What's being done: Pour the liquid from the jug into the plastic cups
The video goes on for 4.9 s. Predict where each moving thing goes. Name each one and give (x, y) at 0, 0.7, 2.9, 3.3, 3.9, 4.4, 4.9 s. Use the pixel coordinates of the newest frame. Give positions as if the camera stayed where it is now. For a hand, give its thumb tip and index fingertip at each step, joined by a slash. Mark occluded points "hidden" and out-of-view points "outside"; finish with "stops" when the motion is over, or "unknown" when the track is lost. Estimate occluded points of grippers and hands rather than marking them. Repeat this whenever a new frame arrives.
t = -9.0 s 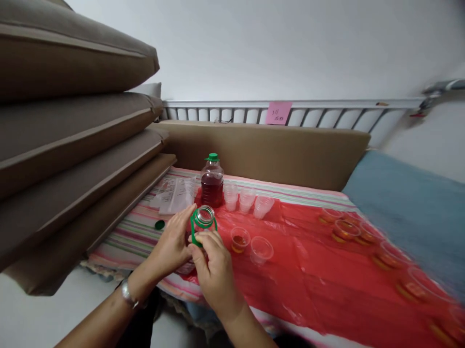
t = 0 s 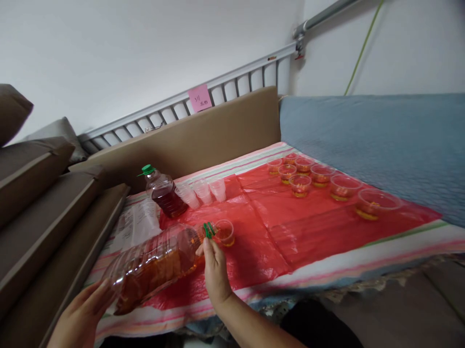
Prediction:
open plastic jug with green handle: (156, 266) (151, 258) hidden (138, 273) (127, 274) (127, 274) (122, 281)
clear plastic cup: (225, 234) (225, 234) (321, 196) (316, 196) (314, 202) stops
clear plastic cup: hidden hidden hidden hidden hidden (214, 194) (209, 210)
clear plastic cup: hidden hidden hidden hidden hidden (216, 196) (212, 216)
right hand: (208, 237)/(200, 254) (161, 256)/(155, 269) (311, 194)/(329, 180) (306, 193)/(318, 180) (222, 192)/(218, 190) (224, 188)/(222, 190) (222, 212)/(222, 213)

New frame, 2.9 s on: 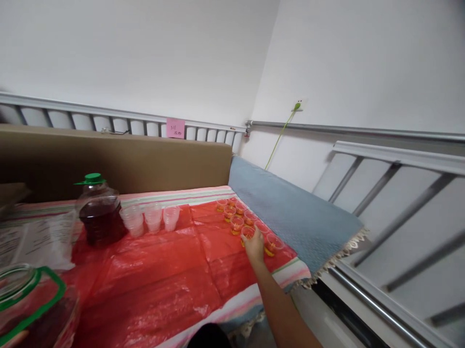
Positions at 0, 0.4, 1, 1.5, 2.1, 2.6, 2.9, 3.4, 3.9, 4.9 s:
open plastic jug with green handle: hidden (17, 340) outside outside outside outside outside outside outside outside
clear plastic cup: (248, 236) (244, 236) (233, 246) stops
clear plastic cup: hidden hidden hidden hidden hidden hidden hidden hidden (164, 229) (153, 226)
clear plastic cup: hidden hidden hidden (169, 222) (165, 238) (163, 247) (161, 253) (134, 263) stops
clear plastic cup: hidden hidden hidden (167, 224) (160, 247) (158, 261) (157, 270) stops
clear plastic cup: hidden hidden hidden hidden hidden (158, 232) (158, 232) (158, 232) (168, 231) (159, 243)
clear plastic cup: hidden hidden hidden hidden hidden hidden hidden hidden (171, 224) (173, 215)
right hand: (243, 234)/(253, 224) (240, 232)/(248, 223) (175, 221)/(171, 218) (178, 218)/(175, 219) (172, 243)/(172, 244) unknown

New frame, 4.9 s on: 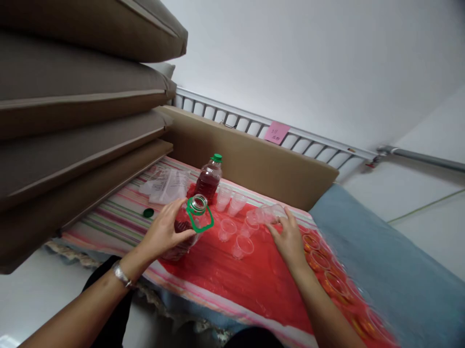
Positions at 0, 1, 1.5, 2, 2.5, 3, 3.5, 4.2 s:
open plastic jug with green handle: (186, 231) (184, 231) (186, 231) (185, 231) (180, 233) (199, 238) (198, 238) (205, 231)
clear plastic cup: (267, 215) (211, 245) stops
clear plastic cup: (274, 214) (241, 226) (265, 243) (262, 250) (259, 250) (265, 253) stops
left hand: (192, 227)/(188, 199) (193, 227)/(189, 199) (193, 227)/(189, 199) (193, 227)/(189, 199) (193, 227)/(187, 198) (197, 239)/(196, 207) (164, 226)/(163, 225) (166, 221)/(174, 225)
right hand: (266, 224)/(268, 226) (243, 236)/(246, 239) (266, 252)/(266, 252) (266, 258)/(263, 249) (266, 257)/(265, 250) (201, 247)/(206, 231) (226, 247)/(225, 251) (257, 252)/(243, 258)

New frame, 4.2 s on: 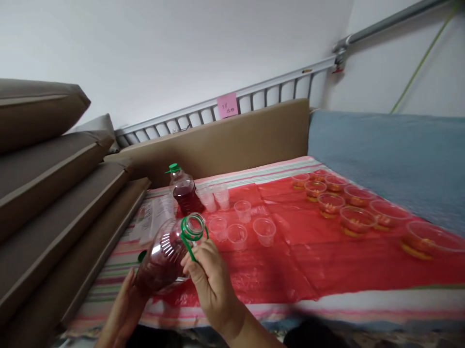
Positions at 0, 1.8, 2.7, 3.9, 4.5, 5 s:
open plastic jug with green handle: (167, 257) (132, 289) stops
right hand: (191, 261)/(184, 274) (169, 275)/(161, 290) (176, 272)/(169, 285) (181, 268)/(173, 282) stops

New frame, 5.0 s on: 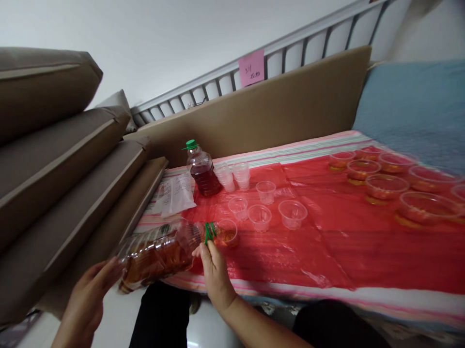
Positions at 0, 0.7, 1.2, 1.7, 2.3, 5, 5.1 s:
open plastic jug with green handle: (159, 255) (160, 255) (158, 233) (172, 241) (156, 241) hidden hidden
left hand: (118, 259)/(119, 259) (119, 259)/(119, 259) (137, 247)/(145, 241) (169, 232)/(175, 236) (172, 228)/(163, 200) unknown
right hand: (203, 242)/(195, 254) (202, 242)/(195, 254) (167, 208)/(166, 225) (163, 224)/(170, 234) (157, 236)/(159, 225) outside outside/(444, 335)

